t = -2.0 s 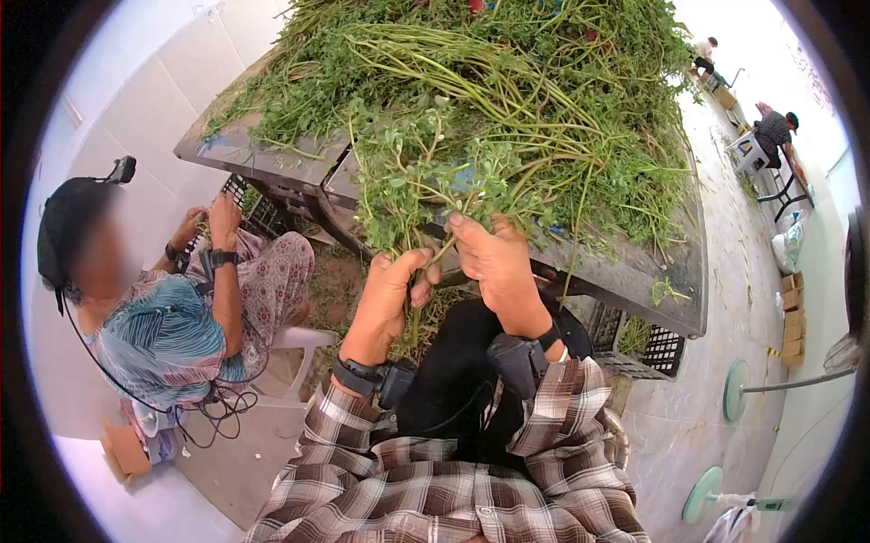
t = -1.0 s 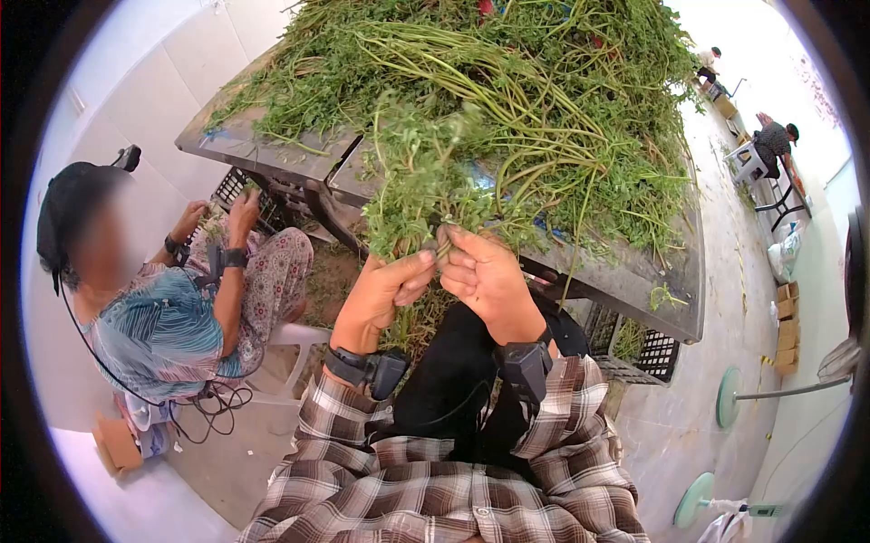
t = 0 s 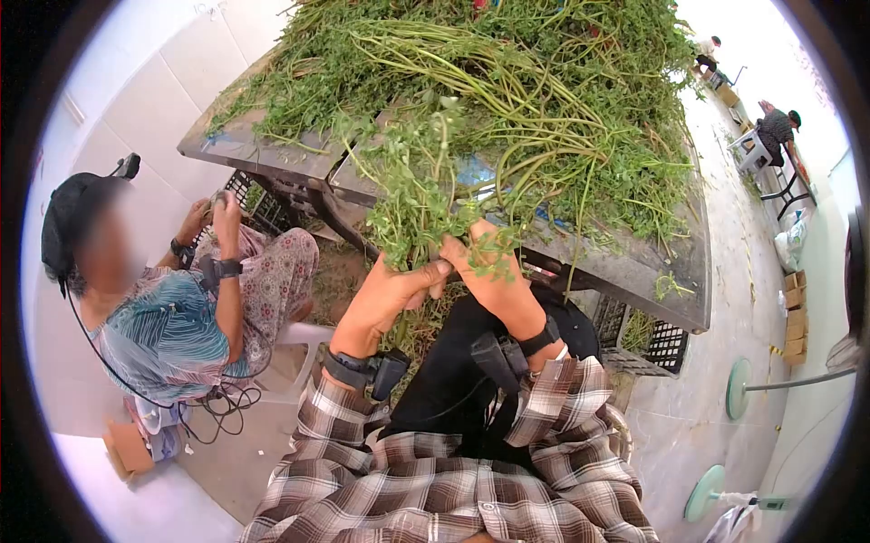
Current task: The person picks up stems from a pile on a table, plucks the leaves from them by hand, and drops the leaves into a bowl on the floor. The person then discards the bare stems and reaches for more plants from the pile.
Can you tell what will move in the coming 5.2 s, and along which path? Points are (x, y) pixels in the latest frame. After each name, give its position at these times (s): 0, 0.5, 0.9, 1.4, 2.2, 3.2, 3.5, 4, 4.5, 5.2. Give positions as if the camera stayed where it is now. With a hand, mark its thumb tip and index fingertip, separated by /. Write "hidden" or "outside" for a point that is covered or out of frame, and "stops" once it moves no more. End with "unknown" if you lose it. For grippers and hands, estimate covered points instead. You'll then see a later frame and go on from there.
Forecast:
bunch of leafy green stems: (412, 220) (417, 223) (416, 226) (430, 238) (403, 226) (397, 220) (397, 217) (407, 230) (386, 226) (443, 256)
handful of green leafy sprigs: hidden hidden hidden hidden hidden hidden hidden (516, 171) (658, 192) (659, 491)
left hand: (447, 264)/(446, 252) (451, 265)/(451, 266) (450, 259)/(449, 266) (458, 283)/(458, 265) (424, 248)/(420, 269) (403, 230)/(418, 233) (401, 222)/(415, 230) (418, 235)/(431, 247) (390, 229)/(400, 237) (438, 243)/(455, 248)
right hand: (448, 252)/(446, 245) (474, 204)/(470, 211) (481, 216)/(472, 225) (463, 222)/(468, 224) (458, 221)/(469, 240) (437, 236)/(432, 239) (452, 227)/(448, 241) (528, 201)/(517, 223) (650, 223)/(639, 235) (644, 492)/(636, 497)

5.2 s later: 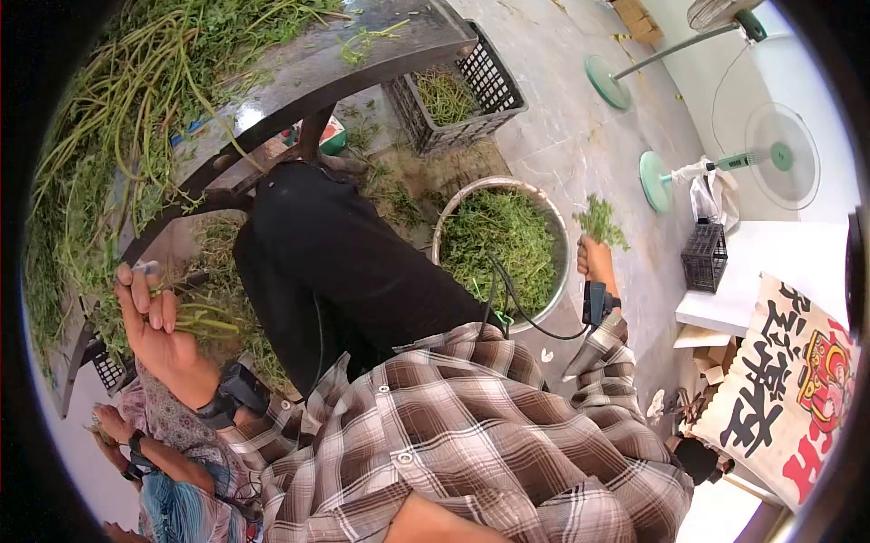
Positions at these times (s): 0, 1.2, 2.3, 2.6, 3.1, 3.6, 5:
bunch of leafy green stems: (129, 292) (132, 339) (139, 308) (142, 314) (142, 309) (136, 307) (142, 287)
left hand: (119, 289)/(127, 276) (167, 317)/(161, 303) (181, 306)/(176, 307) (184, 313)/(172, 302) (169, 307)/(165, 294) (159, 301)/(166, 304) (157, 293)/(165, 289)
right hand: (583, 234)/(581, 245) (149, 352)/(124, 319) (139, 336)/(135, 310) (142, 336)/(136, 324) (142, 324)/(154, 310) (128, 268)/(145, 271) (560, 43)/(523, 46)

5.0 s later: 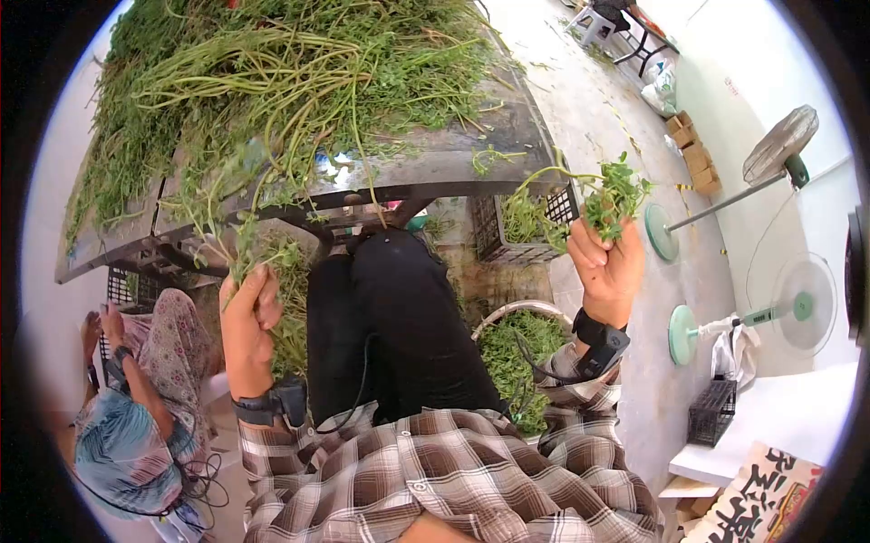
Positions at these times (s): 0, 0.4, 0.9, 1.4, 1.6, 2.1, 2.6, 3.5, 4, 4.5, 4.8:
bunch of leafy green stems: (245, 251) (241, 247) (277, 270) (301, 285) (319, 280) (285, 263) (284, 285) (259, 296) (274, 293) (239, 294) (256, 296)
handful of green leafy sprigs: (609, 197) (506, 204) (386, 168) (364, 189) (404, 154) hidden hidden hidden hidden hidden hidden
small clump of green leaves: hidden hidden hidden hidden hidden hidden hidden hidden (322, 217) (345, 330) (359, 288)
left hand: (257, 265)/(263, 267) (262, 254)/(276, 225) (310, 292)/(326, 266) (331, 310)/(337, 295) (349, 308)/(354, 293) (301, 281)/(307, 279) (310, 300)/(311, 298) (290, 298)/(294, 294) (287, 294)/(295, 296) (246, 287)/(254, 287) (274, 299)/(277, 294)
right hand: (628, 212)/(604, 209) (466, 255)/(465, 230) (390, 180)/(362, 212) (376, 191)/(355, 212) (413, 173)/(404, 187) (589, 341)/(597, 335) (351, 287)/(320, 263) (290, 304)/(282, 293) (331, 217)/(323, 217) (338, 339)/(335, 325) (343, 277)/(352, 276)

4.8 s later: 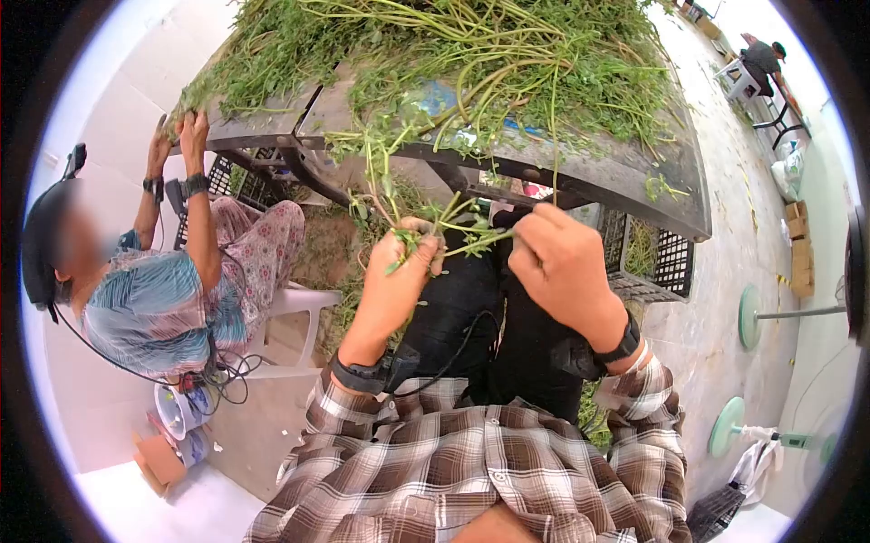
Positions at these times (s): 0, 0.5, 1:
small clump of green leaves: (539, 260) (601, 195) (481, 232)
left hand: (436, 238)/(436, 234) (413, 239)/(412, 234) (428, 244)/(426, 239)
right hand: (523, 244)/(534, 246) (647, 152)/(637, 152) (473, 236)/(476, 228)

